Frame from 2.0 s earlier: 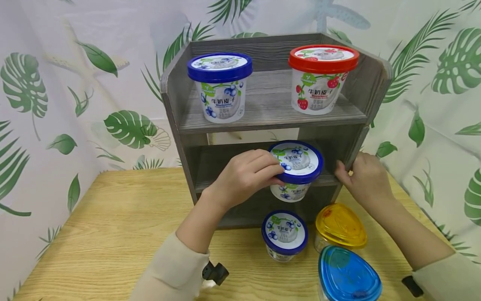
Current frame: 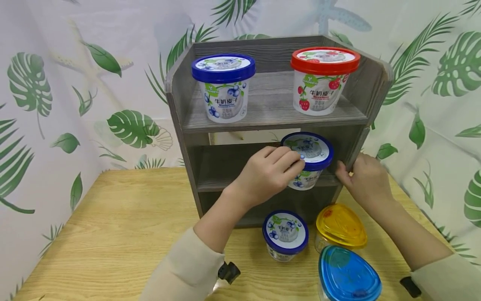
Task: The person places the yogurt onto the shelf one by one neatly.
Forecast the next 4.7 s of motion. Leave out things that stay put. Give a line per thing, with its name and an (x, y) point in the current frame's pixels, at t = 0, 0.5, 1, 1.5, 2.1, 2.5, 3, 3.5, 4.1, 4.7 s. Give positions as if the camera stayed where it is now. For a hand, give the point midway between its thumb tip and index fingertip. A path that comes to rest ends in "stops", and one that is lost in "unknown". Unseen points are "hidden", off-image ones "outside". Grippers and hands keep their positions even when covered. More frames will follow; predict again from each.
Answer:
left hand: (302, 160) (302, 157) (301, 152) (303, 150) (309, 159) (307, 172) (304, 188) (297, 202) (282, 217) (275, 231)

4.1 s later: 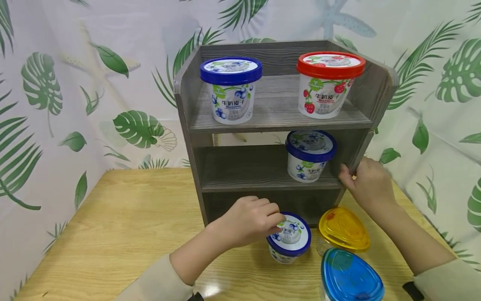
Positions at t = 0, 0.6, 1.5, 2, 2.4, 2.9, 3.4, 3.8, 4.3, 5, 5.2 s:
blueberry yogurt cup with dark blue lid: (289, 237) (289, 237) (288, 237) (287, 238) (286, 237) (284, 237) (281, 236) (275, 233) (269, 225) (269, 221) (266, 217)
left hand: (285, 219) (278, 233) (278, 243) (282, 236) (281, 233) (279, 233) (275, 230) (270, 226) (263, 220) (259, 222) (257, 220)

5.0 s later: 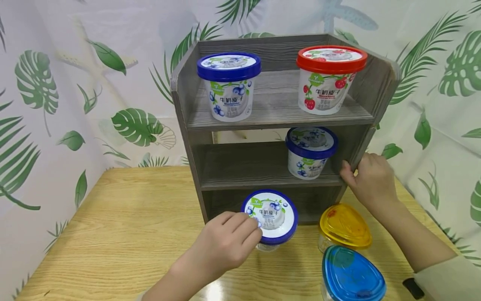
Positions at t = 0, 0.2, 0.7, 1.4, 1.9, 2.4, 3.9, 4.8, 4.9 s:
blueberry yogurt cup with dark blue lid: (269, 220) (266, 217) (257, 200) (245, 180) (242, 174) (236, 171) (234, 162) (233, 156) (232, 155)
left hand: (260, 221) (257, 219) (248, 204) (241, 187) (241, 179) (235, 176) (243, 167) (238, 157) (239, 156)

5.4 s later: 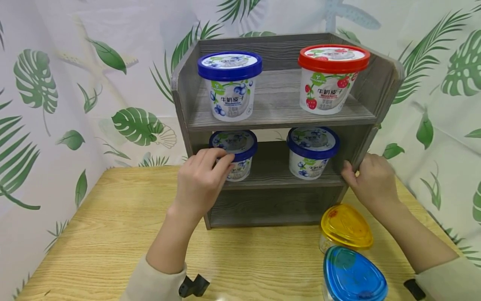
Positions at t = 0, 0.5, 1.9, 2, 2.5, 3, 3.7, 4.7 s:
left hand: (242, 158) (251, 165) (298, 202) (301, 205) (316, 218) (329, 222) (335, 221) (327, 221)

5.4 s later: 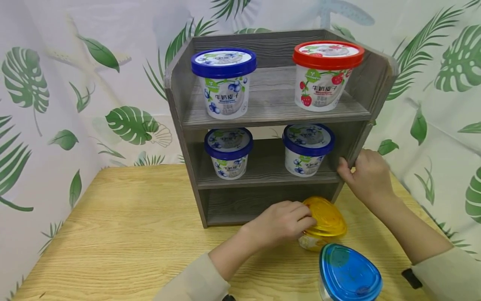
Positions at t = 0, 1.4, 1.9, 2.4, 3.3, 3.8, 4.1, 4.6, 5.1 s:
yogurt cup with yellow triangular lid: (322, 223) (304, 208) (303, 206) (302, 203) (303, 201) stops
left hand: (313, 215) (301, 201) (300, 199) (300, 195) (304, 200) (303, 195) (304, 194) (306, 195) (314, 203)

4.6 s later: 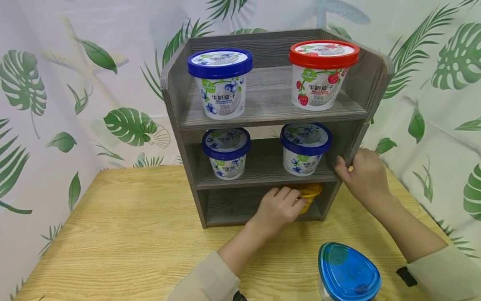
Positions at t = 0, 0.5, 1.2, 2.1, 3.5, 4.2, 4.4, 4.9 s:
yogurt cup with light blue triangular lid: (349, 273) (349, 273) (349, 273) (349, 273) (349, 272) (340, 261) (337, 255) (332, 246)
left hand: (305, 194) (312, 202) (321, 224) (334, 272) (351, 279) (340, 266) (337, 259) (331, 250)

